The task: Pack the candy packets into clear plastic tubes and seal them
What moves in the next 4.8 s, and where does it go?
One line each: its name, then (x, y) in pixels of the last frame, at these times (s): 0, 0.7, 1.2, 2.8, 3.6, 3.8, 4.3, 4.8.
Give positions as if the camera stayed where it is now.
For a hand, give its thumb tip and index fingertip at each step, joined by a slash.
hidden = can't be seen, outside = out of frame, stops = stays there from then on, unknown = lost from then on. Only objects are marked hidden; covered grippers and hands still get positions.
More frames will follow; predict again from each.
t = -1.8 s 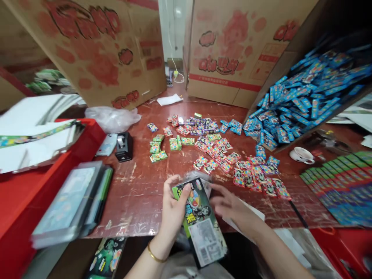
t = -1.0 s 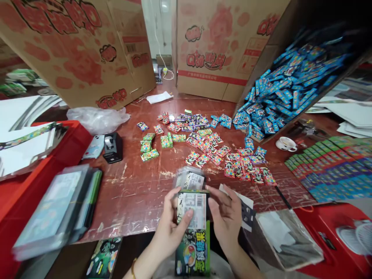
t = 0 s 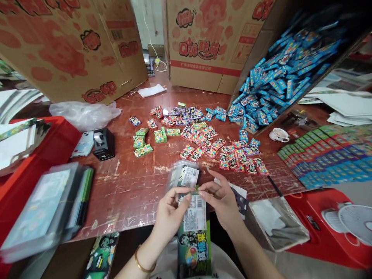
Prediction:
green and black printed plastic candy sleeve: (194, 232) (196, 231) (195, 231) (290, 163) (285, 172) stops
green and black printed plastic candy sleeve: hidden hidden hidden hidden (184, 190) (182, 191) (180, 216) (172, 207)
left hand: (192, 195)/(191, 191) (202, 197)/(196, 192) (201, 197)/(193, 191) (219, 160)/(224, 143) (196, 200)/(187, 179) (187, 191)/(176, 173) (188, 196)/(184, 197) (179, 191)/(177, 192)
right hand: (202, 193)/(210, 173) (209, 182)/(210, 183) (197, 187)/(198, 190) (279, 166)/(281, 159) unknown

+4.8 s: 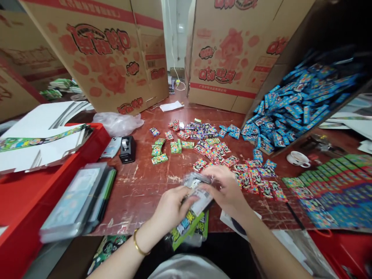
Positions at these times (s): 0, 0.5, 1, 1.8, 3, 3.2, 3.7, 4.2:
green and black printed plastic candy sleeve: (187, 215) (195, 201) (191, 198) (191, 216) (165, 208) (171, 207) (148, 212) (144, 211)
green candy packet: (159, 159) (159, 159) (159, 159) (159, 159) (159, 159) (159, 159) (159, 159) (181, 172)
left hand: (194, 200)/(192, 202) (201, 177)/(199, 184) (189, 176)/(187, 177) (184, 197)/(183, 198) (168, 186)/(172, 188) (175, 186)/(179, 190) (148, 193)/(154, 194) (142, 191)/(147, 193)
right hand: (203, 187)/(203, 183) (202, 191)/(208, 194) (200, 195)/(198, 184) (218, 188)/(210, 213) (202, 172)/(201, 159) (202, 170)/(202, 159) (171, 158)/(169, 153) (178, 179)/(177, 167)

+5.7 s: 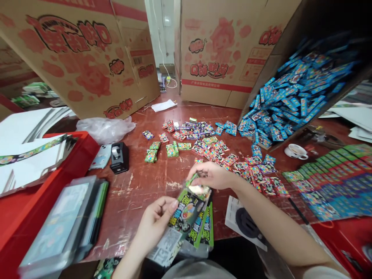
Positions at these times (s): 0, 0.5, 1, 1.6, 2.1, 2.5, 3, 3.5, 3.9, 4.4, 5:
green and black printed plastic candy sleeve: (177, 226) (182, 226) (170, 230) (173, 225) (177, 228) (180, 226) (181, 231) (182, 230) (172, 217) (165, 208) (153, 205)
red candy packet: (198, 161) (198, 161) (199, 165) (203, 176) (210, 179) (188, 172) (197, 181) (188, 181) hidden hidden hidden
purple candy packet: hidden hidden hidden hidden hidden (199, 148) (199, 148) (199, 148) (199, 148) (203, 143) (183, 177)
left hand: (179, 204)/(181, 209) (182, 202)/(184, 205) (164, 201)/(169, 201) (164, 198)/(170, 196) (170, 201)/(176, 198) (175, 203)/(179, 201) (178, 202)/(182, 203) (178, 199)/(182, 199) (168, 191)/(172, 191) (158, 186)/(161, 188) (182, 187)/(177, 173)
right hand: (192, 184)/(189, 182) (189, 189)/(189, 182) (195, 170)/(197, 169) (204, 170)/(195, 170) (214, 161)/(197, 170) (193, 174)/(192, 162) (196, 182)/(195, 175) (189, 181)/(190, 177) (196, 145)/(194, 145) (196, 135)/(197, 135) (195, 179)/(197, 175)

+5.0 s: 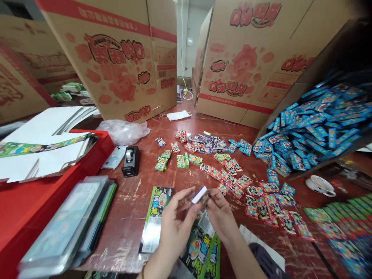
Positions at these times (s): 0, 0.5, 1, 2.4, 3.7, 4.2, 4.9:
green and black printed plastic candy sleeve: (156, 219) (156, 219) (156, 219) (163, 217) (172, 265) (189, 226) (187, 236)
purple candy packet: (201, 198) outside outside (208, 254) (207, 220) hidden hidden
blue candy packet: (273, 177) (273, 177) (273, 177) (273, 177) (273, 177) (273, 177) (265, 165)
left hand: (197, 207)/(192, 191) (191, 241)/(190, 246) outside (170, 204)/(164, 200) (185, 232)/(184, 244) (190, 207)/(190, 212) unknown
right hand: (209, 199)/(211, 195) outside/(203, 259) outside (209, 259)/(213, 238) (204, 217)/(201, 213) (195, 215)/(199, 206) (260, 159)/(261, 158)

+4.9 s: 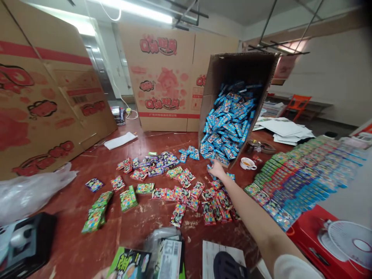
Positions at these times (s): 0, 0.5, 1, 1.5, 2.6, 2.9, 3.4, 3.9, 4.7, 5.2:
blue candy packet: (212, 167) (165, 222) (140, 278) (142, 264) hidden hidden hidden hidden hidden hidden
right hand: (205, 164)/(207, 162) (167, 219)/(170, 206) outside (140, 267)/(137, 245) outside outside outside outside (230, 236)/(226, 232) (227, 242)/(220, 218)

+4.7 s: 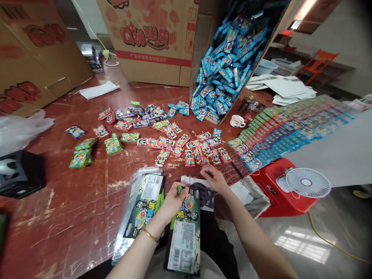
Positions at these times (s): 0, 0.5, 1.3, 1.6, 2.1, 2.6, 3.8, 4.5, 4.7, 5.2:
green and black printed plastic candy sleeve: (185, 230) (187, 229) (182, 223) (182, 216) (177, 201) (164, 195) outside (164, 270) (166, 265) (168, 262)
left hand: (189, 187)/(185, 188) (190, 187)/(186, 188) (196, 189)/(186, 177) (194, 185)/(182, 170) (193, 195)/(179, 172) (137, 168)/(133, 162) (139, 231)/(133, 230) (158, 215)/(165, 215) (174, 219)/(168, 213) (178, 215)/(171, 208)
right hand: (202, 174)/(199, 172) (199, 178)/(196, 162) (190, 178)/(189, 155) (186, 177)/(187, 157) (184, 178)/(181, 154) (185, 214)/(190, 180) (156, 219)/(165, 199) (178, 208)/(182, 187) (184, 209)/(188, 192) (173, 206)/(175, 207)

